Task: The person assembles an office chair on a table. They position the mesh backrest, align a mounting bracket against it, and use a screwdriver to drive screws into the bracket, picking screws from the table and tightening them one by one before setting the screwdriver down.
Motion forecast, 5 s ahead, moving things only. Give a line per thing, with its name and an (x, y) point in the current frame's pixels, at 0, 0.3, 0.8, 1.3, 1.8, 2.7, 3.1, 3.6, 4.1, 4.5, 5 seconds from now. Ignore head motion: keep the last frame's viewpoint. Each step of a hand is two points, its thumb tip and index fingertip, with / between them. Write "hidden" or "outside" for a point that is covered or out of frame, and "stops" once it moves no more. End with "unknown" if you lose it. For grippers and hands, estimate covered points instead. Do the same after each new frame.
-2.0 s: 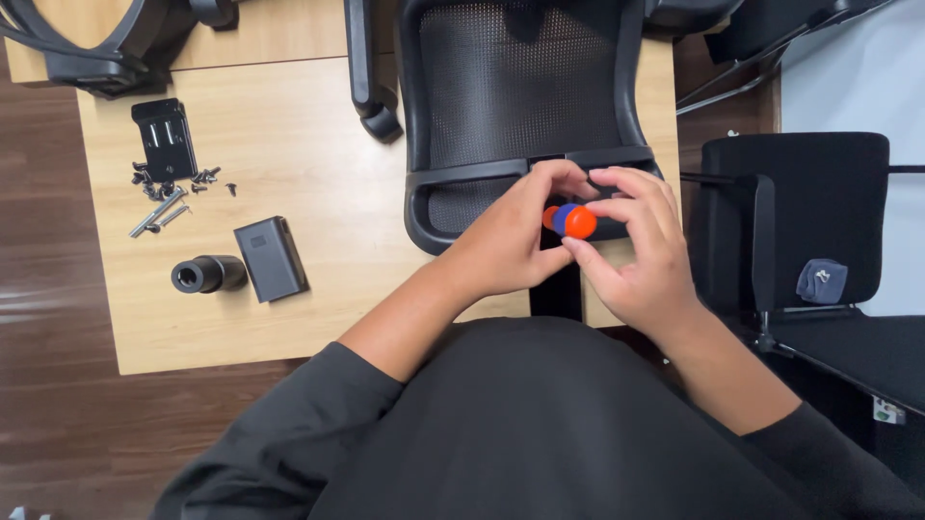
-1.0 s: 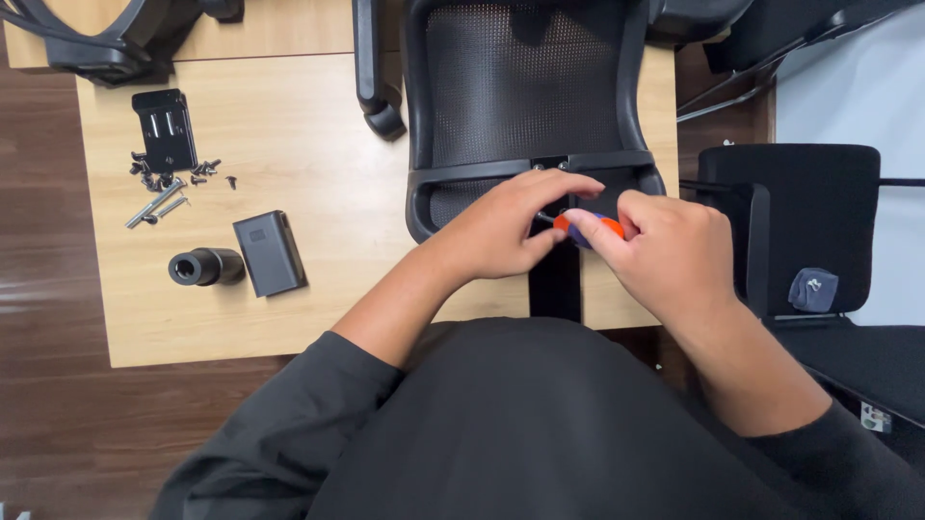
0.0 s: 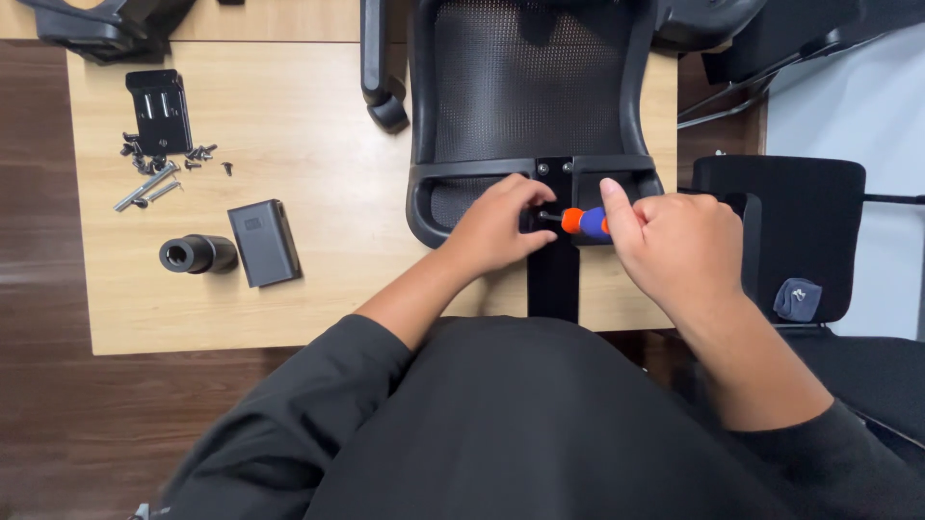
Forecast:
orange and blue screwdriver: (584, 221) (591, 222) (586, 226) (586, 231) (587, 239) (586, 228) (579, 221) (502, 191) (405, 208) (423, 212) (445, 209)
left hand: (550, 238)/(549, 199) (565, 230)/(570, 213) (557, 226)/(561, 218) (546, 236)/(543, 212) (553, 227)/(550, 219) (544, 226)/(548, 218) (531, 234)/(539, 203) (361, 191)/(356, 175) (108, 229)/(109, 220) (141, 182)/(121, 173) (103, 152)/(102, 157)
right hand: (603, 190)/(629, 227) (594, 216)/(614, 181) (584, 237)/(633, 232) (586, 233)/(642, 251) (598, 267)/(606, 212) (588, 240)/(631, 244) (578, 226)/(625, 237) (533, 200)/(538, 174) (444, 212)/(444, 198) (457, 216)/(458, 206) (479, 212)/(480, 201)

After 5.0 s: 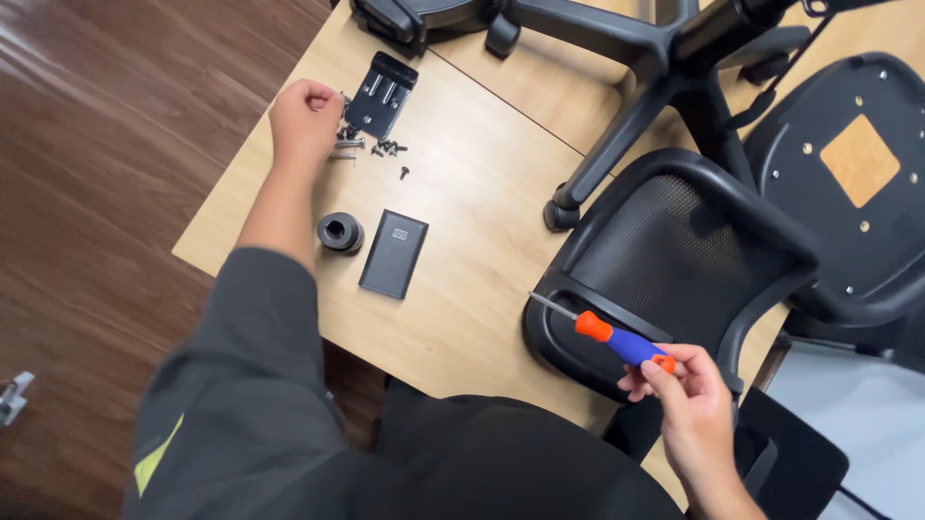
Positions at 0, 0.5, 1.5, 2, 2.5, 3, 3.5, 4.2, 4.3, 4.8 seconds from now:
orange and blue screwdriver: (611, 337) (677, 365) (852, 460) (840, 454) (799, 443) stops
small black screw: (344, 98) (561, 208) (715, 374) (713, 376) (710, 378) (708, 379) (703, 378) stops
left hand: (332, 97)/(327, 100) (546, 222)/(537, 199) (716, 384)/(719, 371) (715, 393)/(723, 379) (701, 383)/(741, 356) (697, 382)/(742, 360) (693, 384)/(740, 363) (694, 384)/(722, 363) stops
right hand: (649, 362)/(649, 352) (723, 402)/(716, 391) (897, 511)/(893, 501) (882, 501)/(880, 490) (822, 473)/(841, 464) (816, 467)/(838, 460) (813, 469)/(834, 459) (821, 474)/(843, 461) (815, 471)/(835, 460) (811, 472)/(833, 459)

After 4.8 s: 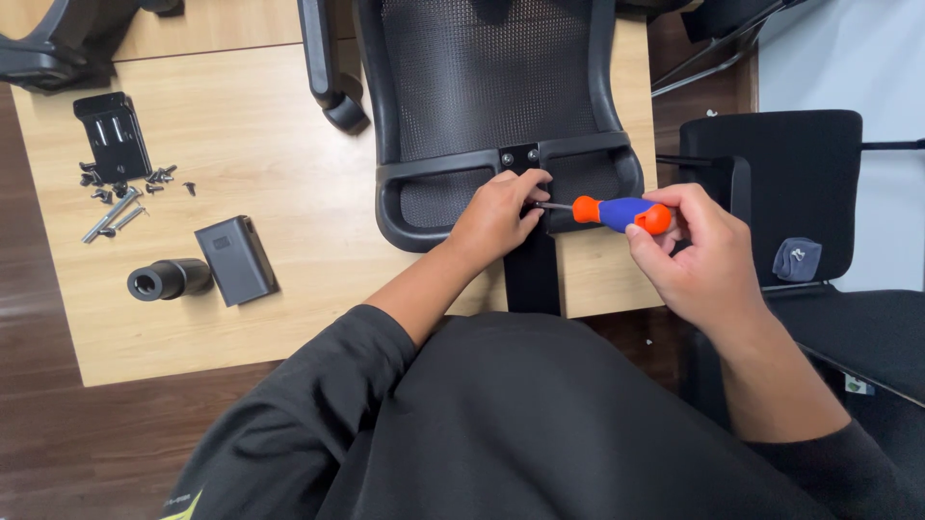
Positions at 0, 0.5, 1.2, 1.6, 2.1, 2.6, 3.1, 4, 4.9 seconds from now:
orange and blue screwdriver: (606, 211) (584, 201) (579, 203) (579, 202) (586, 207) (574, 211) (570, 216) (567, 207) (567, 203)
left hand: (539, 212)/(546, 180) (537, 215)/(550, 179) (536, 218)/(546, 181) (536, 218)/(546, 182) (536, 218)/(546, 184) (537, 218)/(543, 204) (540, 220)/(533, 207) (541, 218)/(545, 203) (536, 218)/(544, 191)
right hand: (631, 232)/(645, 206) (587, 204)/(626, 193) (572, 206)/(612, 192) (574, 211)/(605, 190) (585, 206)/(641, 206) (600, 229)/(583, 188) (563, 239)/(577, 201) (555, 216)/(574, 190) (559, 218)/(588, 172)

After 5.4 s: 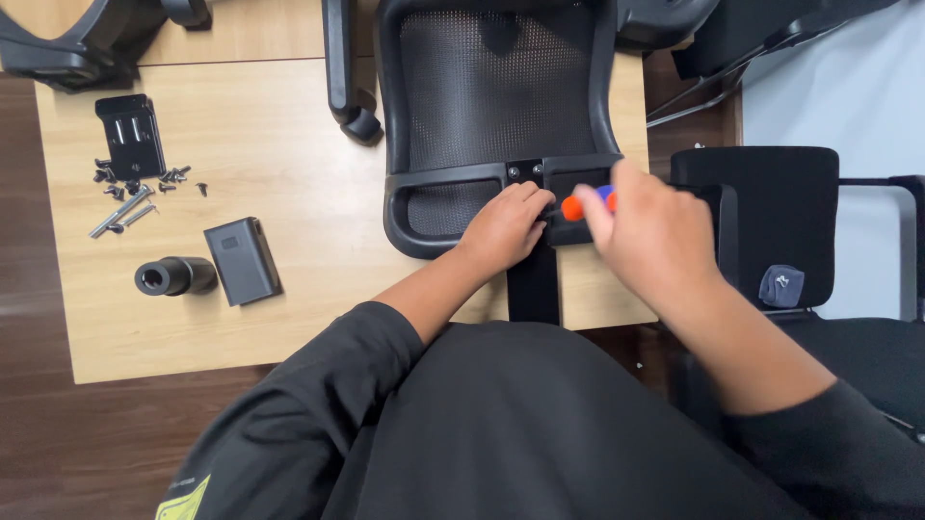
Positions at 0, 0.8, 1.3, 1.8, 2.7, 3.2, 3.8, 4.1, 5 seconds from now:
right hand: (567, 210)/(592, 183) (600, 194)/(651, 195) (579, 220)/(600, 178) (582, 199)/(634, 187) (576, 216)/(620, 199) (574, 222)/(614, 171) (573, 209)/(604, 193) (569, 224)/(583, 196) (589, 219)/(621, 185)

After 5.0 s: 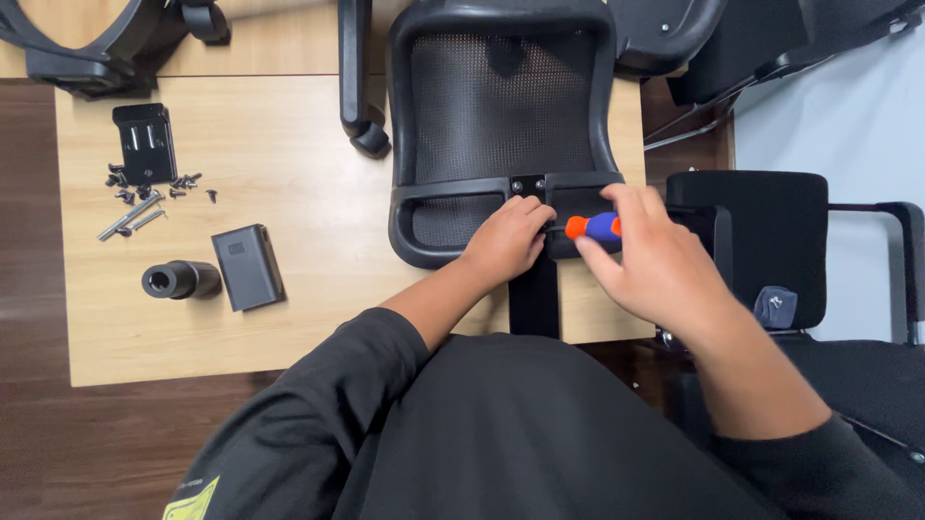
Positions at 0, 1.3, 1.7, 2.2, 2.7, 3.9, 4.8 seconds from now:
orange and blue screwdriver: (590, 227) (596, 215) (599, 215) (596, 219) (590, 214) (426, 244) (596, 242)
black rectangular plastic cover: (249, 267) (249, 267) (249, 267) (249, 267) (249, 267) (243, 275) (555, 208)
left hand: (540, 239)/(552, 219) (538, 239)/(546, 223) (538, 243)/(546, 224) (537, 245)/(546, 224) (535, 245)/(544, 223) (297, 267)/(220, 247) (541, 217)/(513, 180)
right hand: (590, 231)/(620, 200) (594, 209)/(644, 211) (606, 204)/(652, 209) (596, 225)/(635, 194) (583, 209)/(628, 204) (415, 222)/(413, 208) (559, 204)/(568, 206)

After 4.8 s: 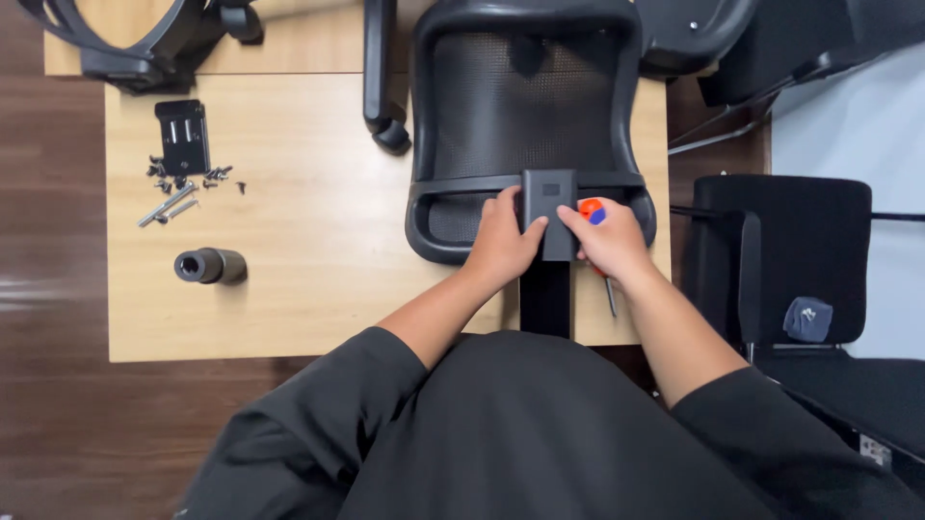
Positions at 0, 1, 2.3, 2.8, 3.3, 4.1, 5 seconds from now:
orange and blue screwdriver: (598, 248) (599, 251) (591, 256) (589, 254) (591, 251) (495, 189) (282, 220)
left hand: (544, 222)/(518, 186) (541, 222)/(507, 207) (536, 224)/(511, 209) (537, 227)/(511, 215) (538, 224)/(511, 218) (499, 214)/(499, 208) (292, 228)/(270, 227)
right hand: (561, 210)/(571, 212) (559, 215)/(566, 224) (546, 219)/(568, 221) (545, 220)/(557, 227) (548, 219)/(562, 230) (549, 150)/(525, 144) (563, 205)/(572, 207)

